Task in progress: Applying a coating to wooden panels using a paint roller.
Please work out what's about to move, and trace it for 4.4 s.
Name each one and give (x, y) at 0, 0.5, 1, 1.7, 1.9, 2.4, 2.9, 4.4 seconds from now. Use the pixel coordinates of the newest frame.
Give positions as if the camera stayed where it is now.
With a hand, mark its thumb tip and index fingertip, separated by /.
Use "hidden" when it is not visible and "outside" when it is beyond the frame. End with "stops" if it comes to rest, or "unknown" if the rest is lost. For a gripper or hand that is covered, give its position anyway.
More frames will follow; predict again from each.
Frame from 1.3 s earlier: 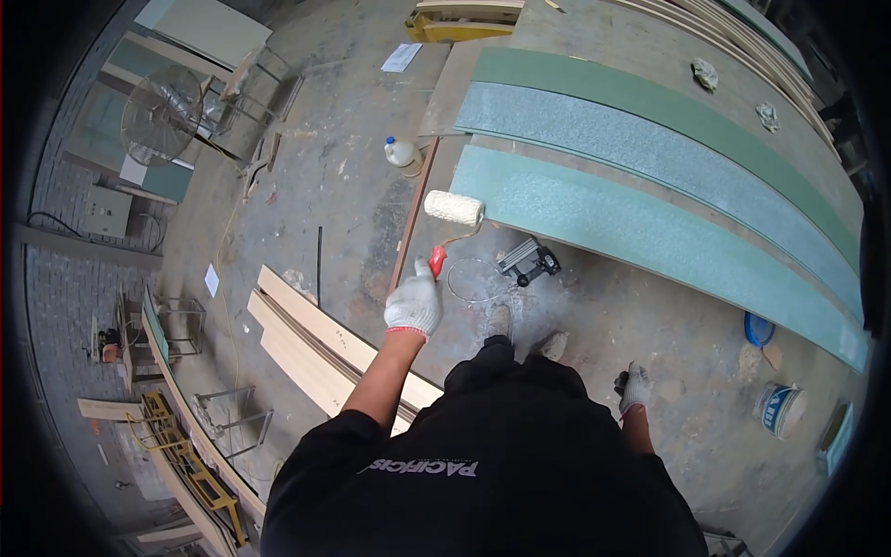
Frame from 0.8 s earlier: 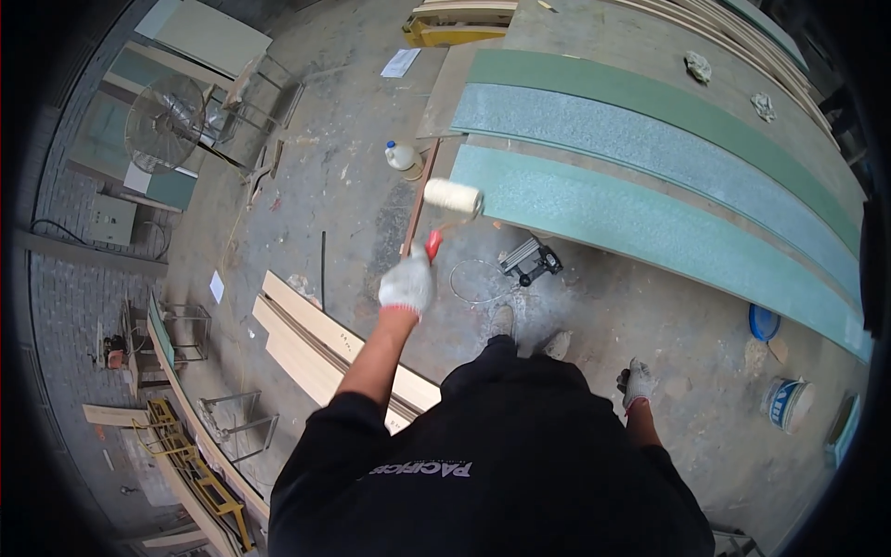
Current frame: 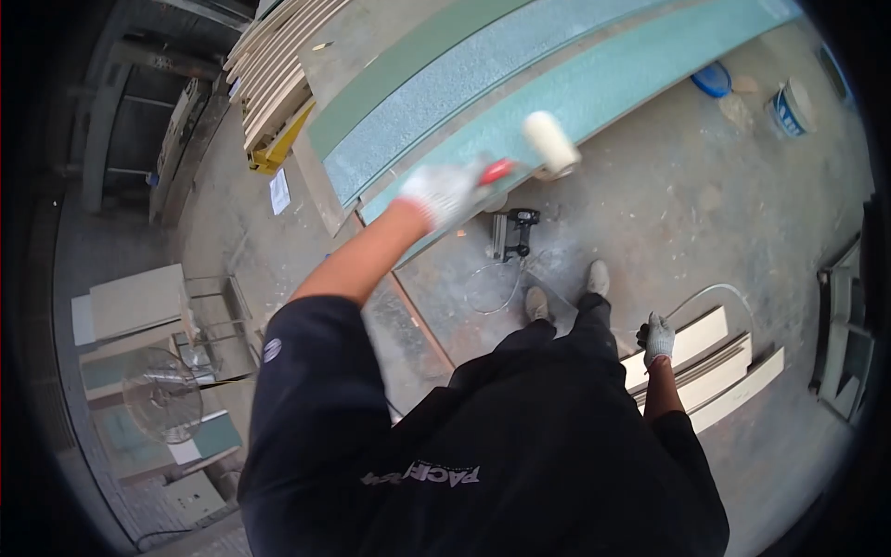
paint roller with red handle: (550, 143) (482, 174) (457, 183) (568, 66) (465, 132) (437, 162) (343, 255) (729, 42)
left hand: (483, 196)/(477, 164) (418, 223)/(414, 190) (393, 228)/(394, 195) (517, 98)/(503, 84) (405, 180)/(403, 151) (373, 207)/(375, 173) (308, 298)/(305, 270) (706, 50)/(689, 39)
right hand: (655, 311)/(652, 315) (640, 360)/(628, 364) (624, 338)/(617, 344) (642, 314)/(637, 321) (630, 333)/(624, 343) (650, 311)/(646, 320) (633, 328)/(627, 340) (707, 305)/(699, 309)

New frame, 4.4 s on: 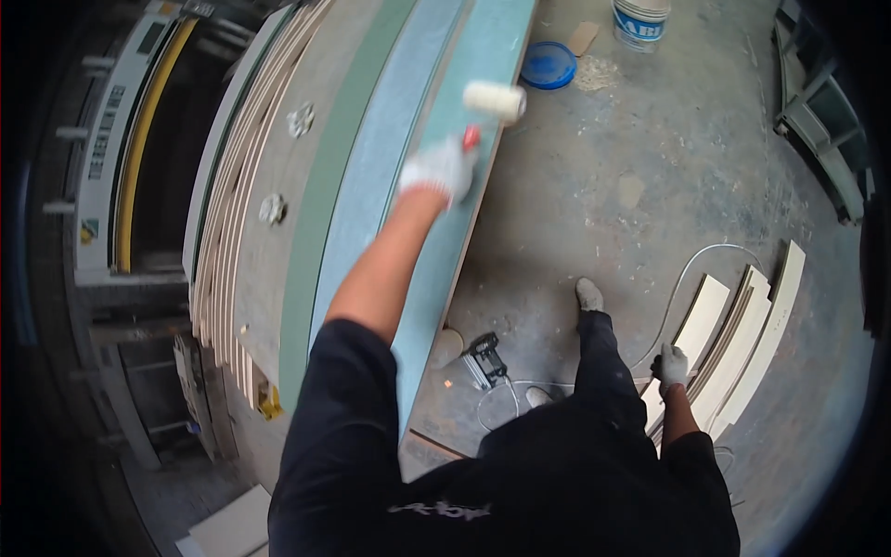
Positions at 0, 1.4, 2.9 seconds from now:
paint roller with red handle: (493, 102) (365, 415) (444, 144)
left hand: (473, 154)/(454, 153) (360, 468)/(344, 446) (429, 216)/(407, 197)
right hand: (666, 341)/(660, 347) (621, 330)/(619, 338) (653, 267)/(650, 280)

